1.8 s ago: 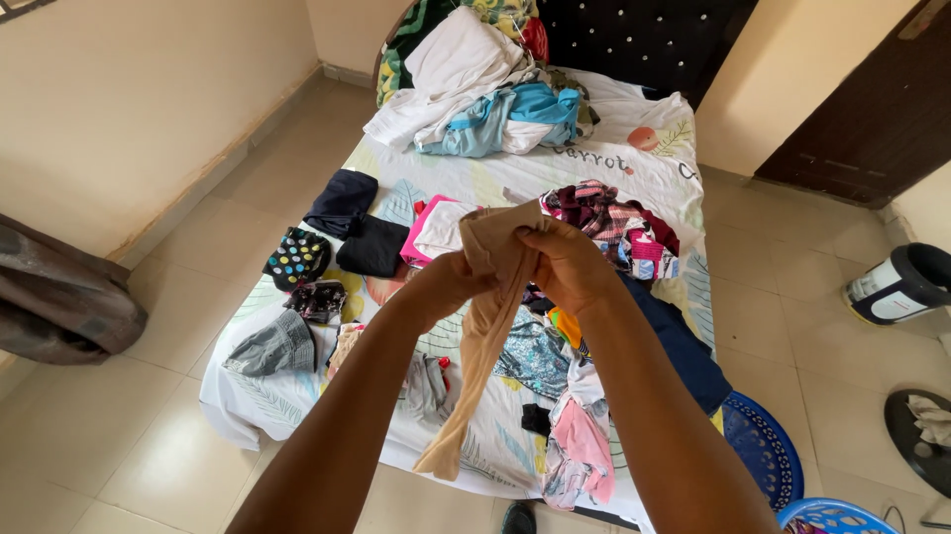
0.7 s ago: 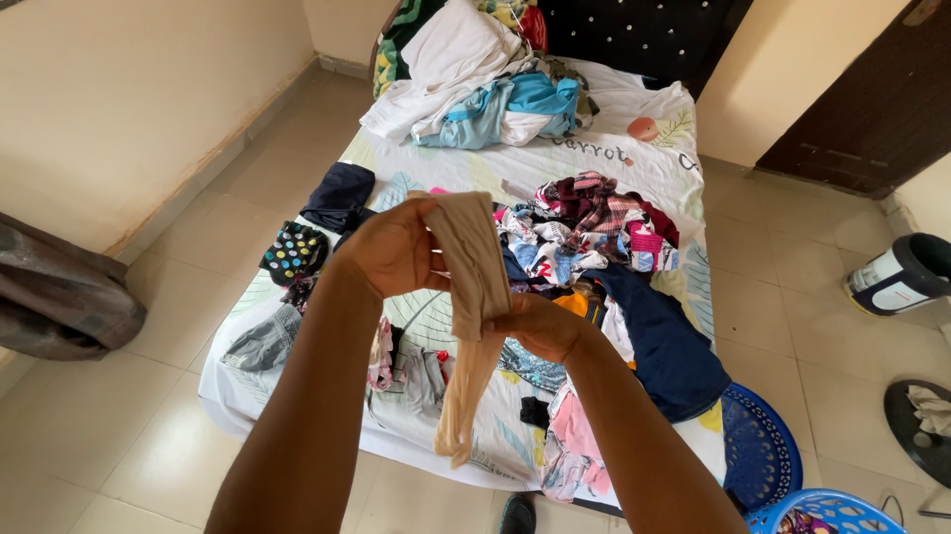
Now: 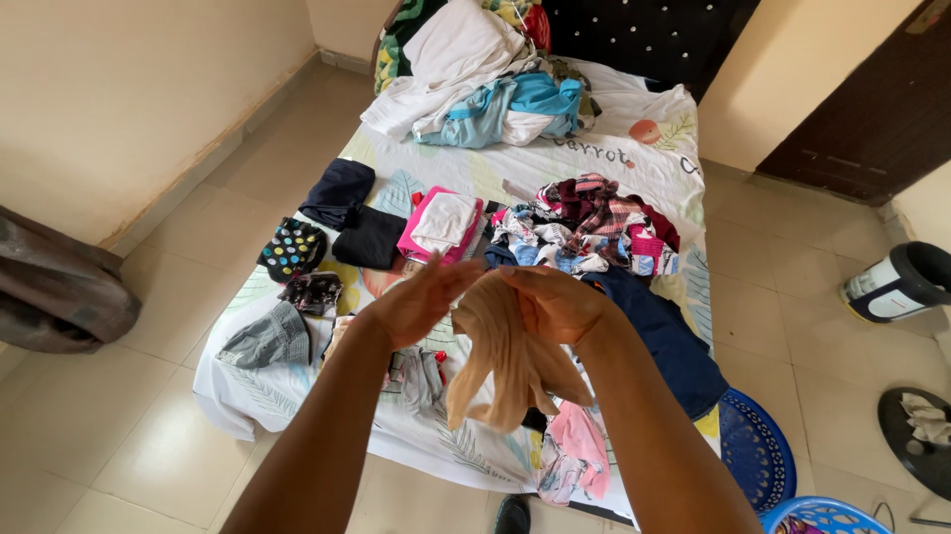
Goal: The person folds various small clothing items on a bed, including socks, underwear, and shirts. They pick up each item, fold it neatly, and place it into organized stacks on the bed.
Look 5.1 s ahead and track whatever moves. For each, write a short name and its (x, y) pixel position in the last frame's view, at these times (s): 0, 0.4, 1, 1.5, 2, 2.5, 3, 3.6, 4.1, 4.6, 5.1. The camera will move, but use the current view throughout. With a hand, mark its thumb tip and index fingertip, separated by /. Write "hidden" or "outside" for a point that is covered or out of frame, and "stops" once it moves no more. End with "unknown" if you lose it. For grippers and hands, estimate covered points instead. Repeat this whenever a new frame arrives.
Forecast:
beige tights: (502, 341) (485, 331) (474, 315) (412, 310) (439, 330) (458, 340) (456, 342) (468, 309) (408, 303) (360, 334) (361, 359)
left hand: (434, 258)/(477, 270) (489, 339)/(495, 304) (463, 257)/(486, 264) (337, 222)/(367, 217) (363, 245)/(412, 256) (451, 318)/(464, 306) (446, 304)/(460, 306) (451, 292)/(461, 281) (389, 286)/(397, 283) (344, 311)/(350, 314) (343, 344)/(343, 346)
right hand: (510, 269)/(488, 283) (511, 249)/(484, 269) (529, 265)/(495, 282) (494, 387)/(487, 389) (485, 328)/(478, 306) (457, 266)/(457, 259) (464, 320)/(456, 321) (491, 285)/(486, 284) (454, 268)/(435, 266) (370, 324)/(367, 316) (370, 354)/(379, 337)

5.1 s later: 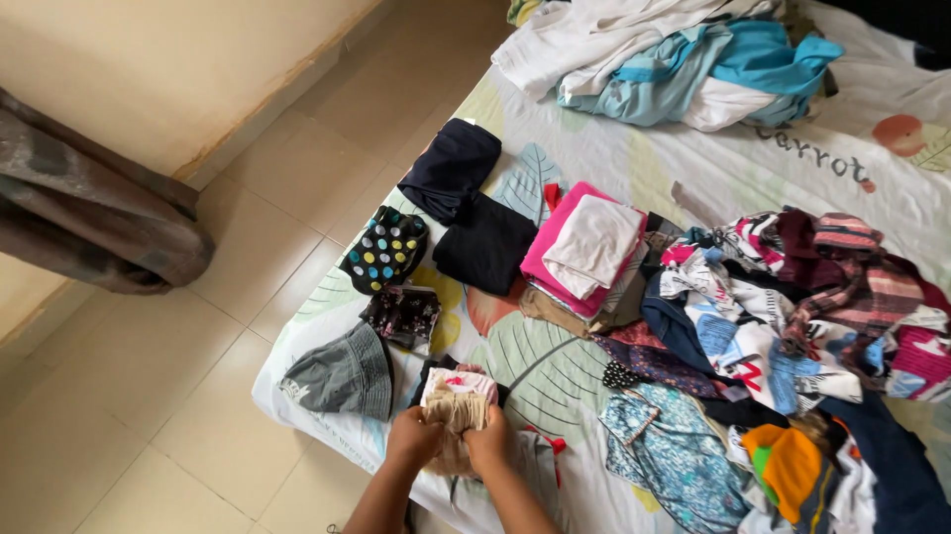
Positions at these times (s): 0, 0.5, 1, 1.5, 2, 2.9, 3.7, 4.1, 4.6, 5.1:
beige tights: (452, 427) (452, 443) (425, 344) (391, 243) (382, 241) (403, 263) stops
orange striped garment: (789, 472) (789, 472) (789, 472) (789, 472) (789, 472) (789, 472) outside outside outside outside
left hand: (438, 426)/(436, 422) (439, 430)/(433, 420) (410, 318)/(413, 326) (371, 248)/(365, 243) (365, 242)/(345, 233) (581, 412)/(582, 421) outside outside outside outside
right hand: (467, 434)/(480, 407) (463, 437)/(480, 422) (437, 323)/(442, 321) (392, 254)/(417, 227) (360, 263)/(380, 232) (619, 457)/(645, 441) outside outside outside outside

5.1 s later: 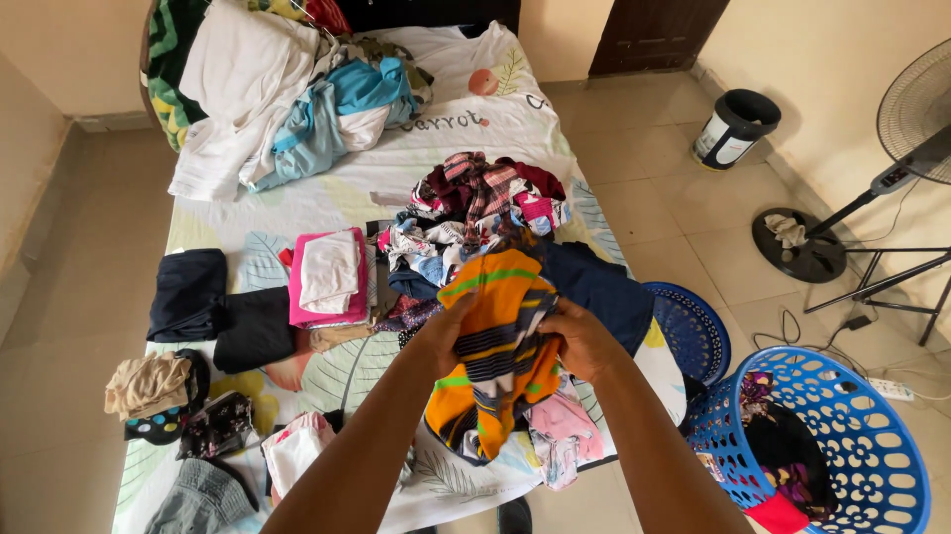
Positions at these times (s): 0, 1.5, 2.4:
left hand: (481, 295)/(498, 309) (528, 311)/(526, 292) (382, 324)/(369, 316)
right hand: (540, 321)/(527, 302) (556, 292)/(553, 283) (636, 307)/(629, 290)

